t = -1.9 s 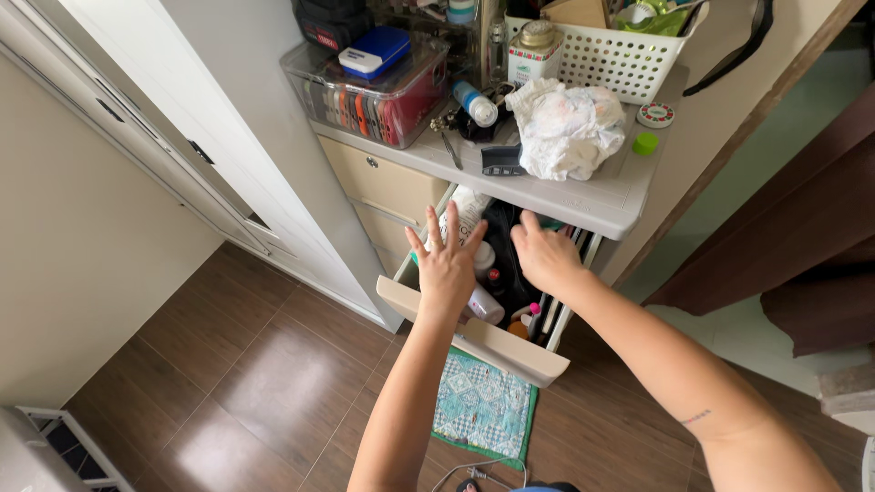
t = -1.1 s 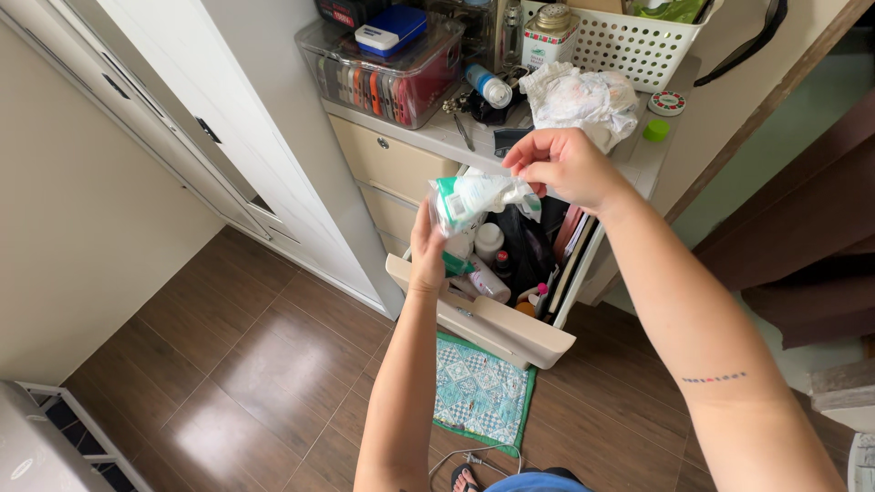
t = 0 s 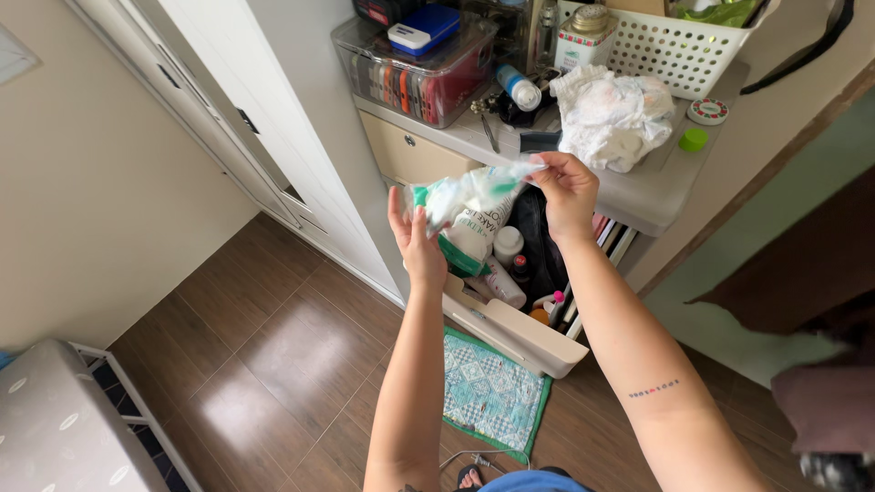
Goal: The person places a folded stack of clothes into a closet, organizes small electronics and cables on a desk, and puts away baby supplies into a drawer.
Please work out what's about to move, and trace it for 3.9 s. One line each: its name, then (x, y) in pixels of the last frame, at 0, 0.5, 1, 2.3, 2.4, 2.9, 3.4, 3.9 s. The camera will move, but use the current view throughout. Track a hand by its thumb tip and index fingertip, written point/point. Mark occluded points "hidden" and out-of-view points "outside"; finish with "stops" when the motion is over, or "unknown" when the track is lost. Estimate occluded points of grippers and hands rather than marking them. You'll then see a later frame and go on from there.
clear bag of cotton pads: (468, 193) (414, 222) (371, 259) (357, 252) (359, 253) (381, 304) (394, 299) (396, 304)
left hand: (418, 211)/(395, 189) (389, 274)/(379, 257) (339, 302)/(337, 293) (387, 303)/(373, 279) (390, 308)/(377, 282) (370, 283)/(367, 276) stops
right hand: (534, 165)/(536, 158) (452, 165)/(454, 162) (402, 209)/(401, 193) (381, 237)/(384, 240) (381, 238)/(382, 238) (387, 261)/(384, 262) (388, 264)/(394, 260) (382, 275)/(386, 272)

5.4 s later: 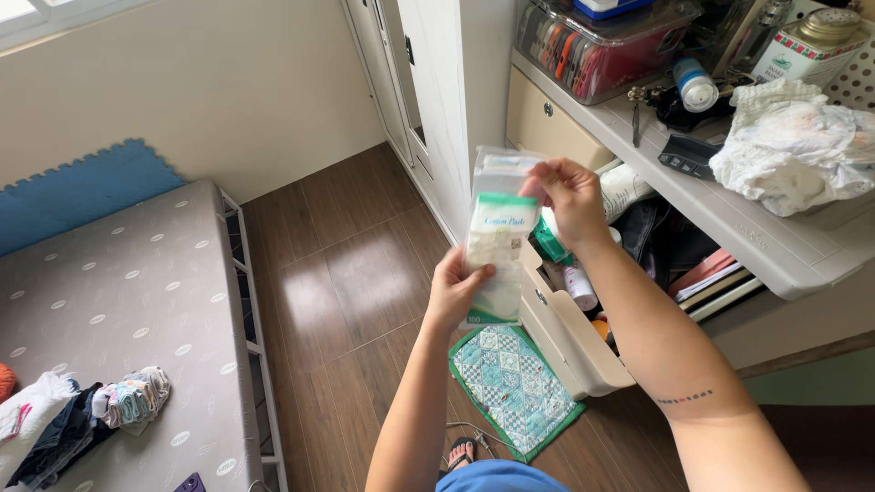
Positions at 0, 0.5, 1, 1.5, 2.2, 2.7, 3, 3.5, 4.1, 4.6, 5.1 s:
clear bag of cotton pads: (500, 235) (509, 231) (754, 201) (746, 219) hidden hidden hidden hidden hidden hidden hidden
beige plastic drawer: (565, 318) (565, 318) (565, 318) (565, 318) (684, 280) (816, 254) (754, 330) stops
crumpled white diaper: (797, 148) (797, 148) (797, 148) (797, 148) (797, 148) outside outside outside stops
blue and white pump bottle: (694, 85) (694, 85) (694, 85) (694, 85) (694, 85) (694, 85) (694, 85) (791, 98) outside outside outside
left hand: (495, 269)/(490, 247) (471, 219)/(498, 208) (659, 242)/(677, 207) (644, 247)/(665, 211) (634, 248)/(640, 215) (758, 230)/(740, 187) (741, 228)/(723, 187) (700, 211)/(690, 167) outside (820, 163)/(839, 149) (826, 154)/(846, 153)
right hand: (539, 168)/(531, 175) (540, 280)/(525, 258) (772, 220)/(765, 215) (746, 252)/(756, 243) (690, 254)/(691, 255) outside (852, 172)/(862, 157) (679, 155)/(680, 154) outside outside (834, 143)/(850, 92)

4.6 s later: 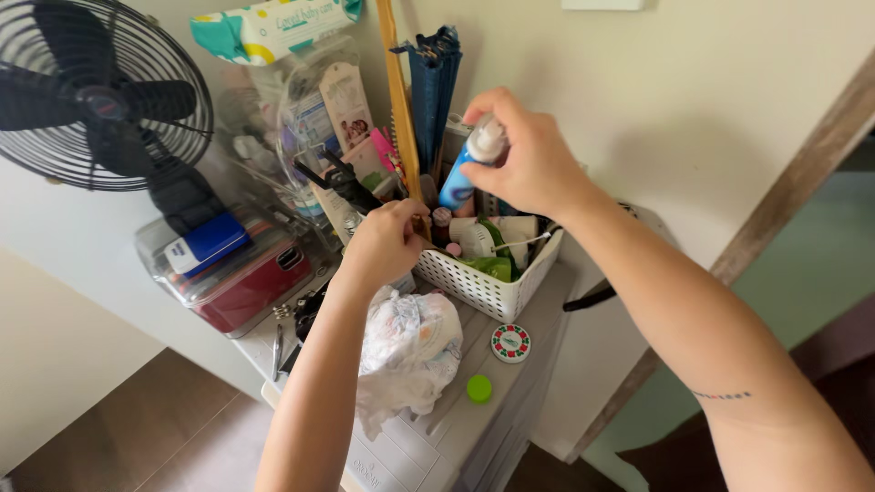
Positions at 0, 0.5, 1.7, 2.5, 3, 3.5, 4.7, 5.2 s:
blue and white pump bottle: (470, 164) (433, 192) (408, 144) (408, 144) (408, 144) (408, 144) (408, 144) hidden
white square powder tin: (401, 282) (401, 282) (397, 220) (354, 207) (310, 210) (286, 245) outside outside
round lid with red and green pattern: (510, 343) (510, 343) (417, 210) (349, 185) (304, 185) (271, 220) outside outside
small lime green cap: (479, 388) (479, 388) (479, 388) (479, 388) (479, 388) (495, 290) hidden hidden
left hand: (412, 238)/(425, 221) (413, 230)/(428, 225) (418, 240)/(367, 198) (402, 223)/(342, 166) (362, 222)/(280, 169) (332, 248)/(252, 207) outside outside
right hand: (464, 169)/(474, 119) (429, 212)/(424, 168) (432, 228)/(418, 192) (382, 214)/(358, 170) (340, 195)/(378, 159) (507, 301)/(501, 280) (268, 484)/(256, 429) outside

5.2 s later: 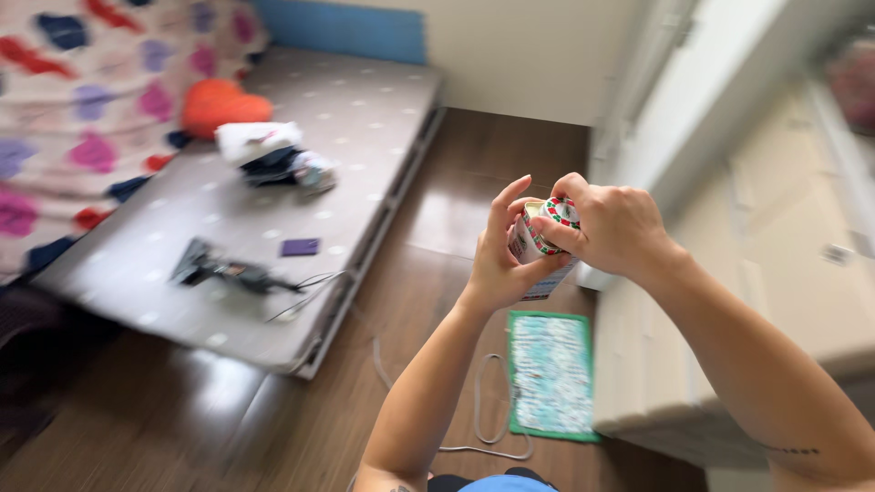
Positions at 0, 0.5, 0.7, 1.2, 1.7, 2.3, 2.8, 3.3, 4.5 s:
white square powder tin: (541, 246) (304, 227) (249, 204) (132, 197) outside outside hidden hidden hidden
round lid with red and green pattern: (555, 223) (301, 203) (242, 177) (105, 169) outside outside hidden hidden hidden
left hand: (566, 261)/(526, 177) (332, 229)/(264, 177) (278, 204)/(200, 165) (162, 186)/(54, 182) (10, 374)/outside outside unknown
right hand: (539, 226)/(560, 197) (294, 214)/(310, 190) (238, 193)/(239, 174) (122, 200)/(107, 188) (38, 363)/outside outside unknown

